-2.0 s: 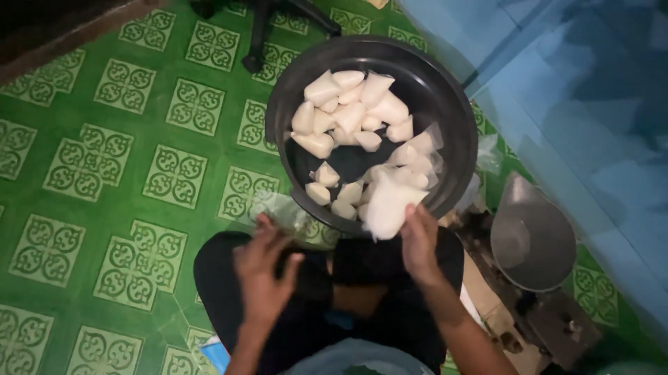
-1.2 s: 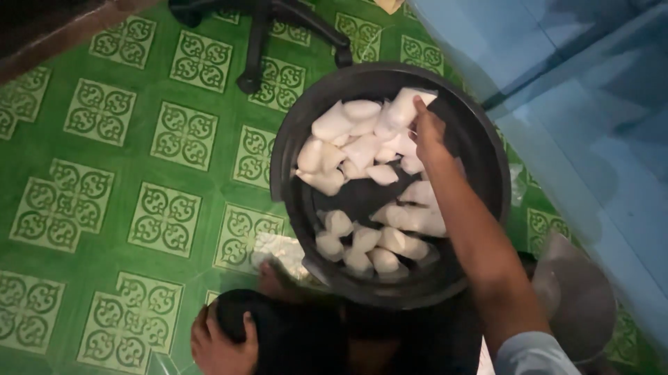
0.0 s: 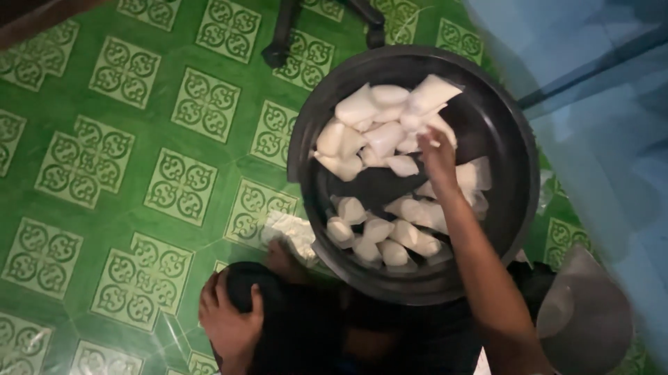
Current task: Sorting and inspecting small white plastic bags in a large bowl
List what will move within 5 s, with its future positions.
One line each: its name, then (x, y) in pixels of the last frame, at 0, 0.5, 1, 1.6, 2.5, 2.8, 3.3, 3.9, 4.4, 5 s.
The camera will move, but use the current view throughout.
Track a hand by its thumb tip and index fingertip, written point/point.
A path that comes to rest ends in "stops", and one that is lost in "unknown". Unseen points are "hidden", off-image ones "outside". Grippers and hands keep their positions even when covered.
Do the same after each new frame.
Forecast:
small white filled plastic bag: (351, 210) (351, 210) (352, 199) (389, 264) outside outside outside outside outside outside
left hand: (254, 287)/(223, 269) (256, 287)/(225, 270) (256, 285)/(226, 267) (245, 296)/(230, 281) outside outside outside outside outside outside
right hand: (420, 135)/(426, 128) (364, 226)/(356, 210) (367, 204)/(361, 202) (413, 258)/(409, 255) outside outside outside outside outside outside

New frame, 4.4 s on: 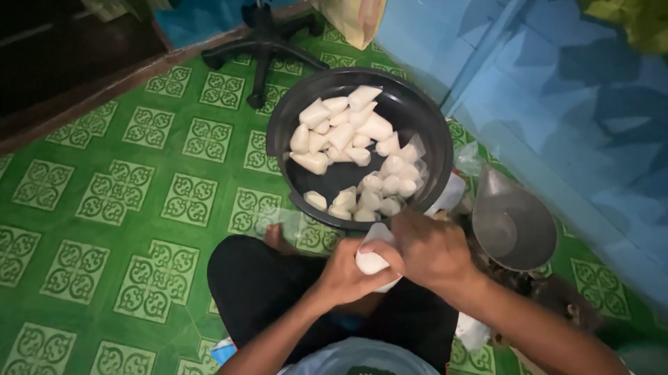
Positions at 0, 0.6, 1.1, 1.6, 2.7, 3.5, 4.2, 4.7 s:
small white filled plastic bag: (376, 260) (378, 286) (397, 286) (370, 232) (369, 257) (363, 254) (372, 272) (378, 261)
left hand: (412, 269)/(384, 271) (397, 301)/(382, 295) (414, 303)/(405, 289) (388, 239)/(370, 215) (391, 276)/(391, 250) (382, 261)/(362, 263) (389, 287)/(367, 287) (407, 278)/(383, 273)
right hand: (369, 242)/(405, 239) (382, 288)/(421, 272) (420, 280)/(439, 265) (429, 240)/(415, 209) (376, 229)/(362, 229) (351, 252)/(373, 227) (369, 282)/(410, 254) (391, 275)/(434, 245)

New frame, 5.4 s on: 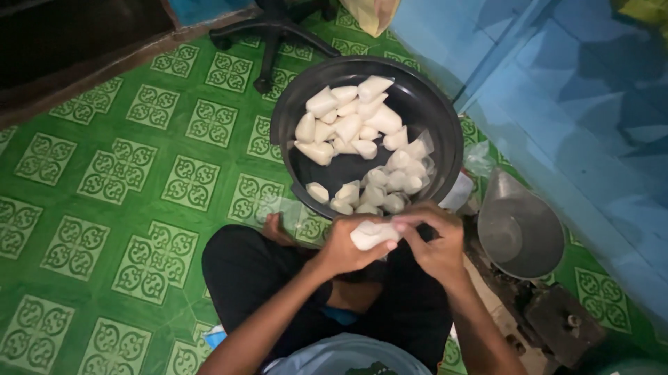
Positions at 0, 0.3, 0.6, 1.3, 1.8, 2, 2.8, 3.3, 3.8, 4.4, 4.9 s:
small white filled plastic bag: (373, 234) (366, 220) (375, 224) (367, 211) (364, 209) (380, 209) (374, 216) (377, 220) (374, 225) (379, 233) (384, 241)
left hand: (391, 245)/(385, 228) (382, 237)/(374, 192) (363, 218)/(361, 209) (361, 207)/(358, 201) (368, 219)/(366, 184) (383, 226)/(382, 188) (358, 215)/(357, 207) (360, 212)/(359, 212) (360, 214)/(358, 212) (374, 221)/(366, 217) (379, 232)/(368, 231)
right hand: (394, 221)/(391, 215) (382, 212)/(380, 216) (384, 207)/(383, 209) (384, 205)/(384, 204) (382, 205)/(382, 206) (381, 205)/(380, 206) (384, 210)/(384, 210) (387, 214)/(387, 212) (375, 222)/(378, 209) (377, 230)/(384, 209) (397, 234)/(401, 233)

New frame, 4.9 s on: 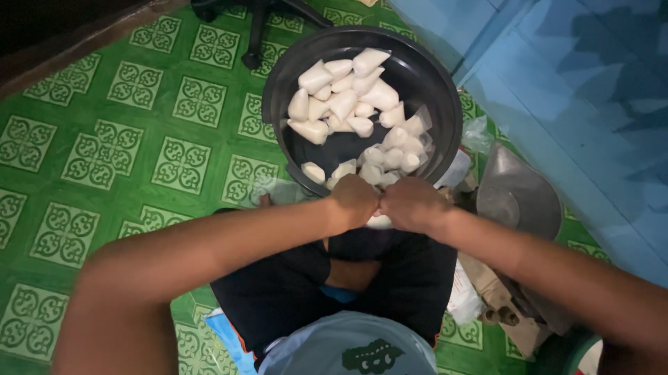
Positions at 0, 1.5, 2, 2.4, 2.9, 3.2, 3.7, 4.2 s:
small white filled plastic bag: (379, 219) (372, 206) (372, 205) (375, 202) (374, 211) (382, 219) (380, 216) (373, 215)
left hand: (373, 210)/(363, 210) (366, 204)/(356, 202) (363, 202)/(355, 203) (362, 207)/(356, 206) (374, 208)/(353, 215) (378, 213)/(358, 223) (375, 208)/(365, 222) (368, 218)/(368, 224)
right hand: (392, 211)/(396, 210) (377, 206)/(378, 195) (378, 201)/(384, 199) (382, 204)/(395, 206) (383, 207)/(397, 214) (376, 215)/(403, 228) (383, 205)/(406, 219) (378, 213)/(385, 227)

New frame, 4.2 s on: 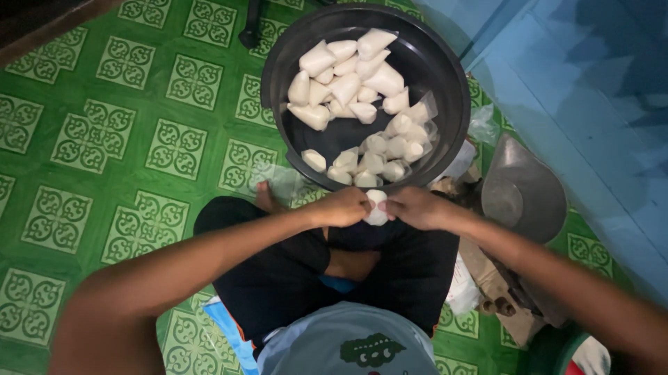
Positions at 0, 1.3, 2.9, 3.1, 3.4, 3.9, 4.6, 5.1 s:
small white filled plastic bag: (376, 207) (375, 192) hidden hidden (434, 266) (417, 237) (418, 217) (389, 195)
left hand: (371, 211)/(370, 216) (373, 191)/(365, 195) (494, 244)/(472, 235) (472, 226)/(456, 225) (410, 248)/(409, 246) (408, 213)/(384, 207) (413, 188)/(391, 196) (394, 181)/(376, 194)
right hand: (381, 206)/(388, 220) (382, 198)/(380, 204) (436, 172)/(429, 187) (469, 207)/(453, 208) (439, 227)/(444, 222) (459, 208)/(458, 213) (435, 196)/(443, 194) (407, 193)/(415, 194)

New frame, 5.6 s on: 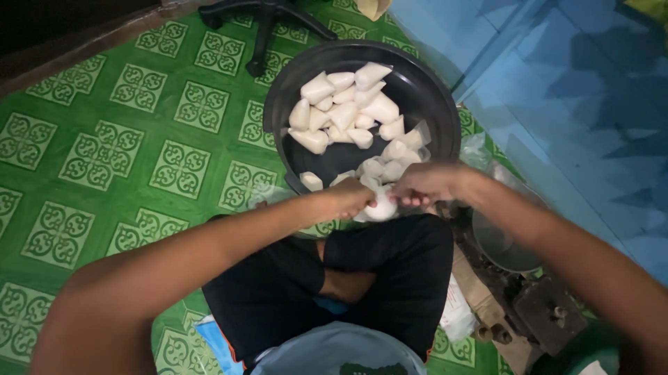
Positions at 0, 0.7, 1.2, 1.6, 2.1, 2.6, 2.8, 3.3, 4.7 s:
small white filled plastic bag: (379, 205) (424, 180) (394, 289) (378, 207) (365, 210) stops
left hand: (378, 204)/(366, 204) (418, 181)/(406, 183) (369, 269)/(374, 256) (374, 192)/(363, 186) (364, 208)/(354, 209) (361, 204)/(355, 208) (357, 201)/(354, 209) (360, 201)/(356, 202) (363, 204)/(362, 194)
right hand: (393, 198)/(396, 205) (406, 199)/(409, 199) (412, 243)/(398, 234) (395, 190)/(398, 196) (371, 202)/(381, 211) (375, 198)/(379, 211) (374, 197)/(379, 208) (377, 198)/(370, 202) (367, 201)/(365, 193)

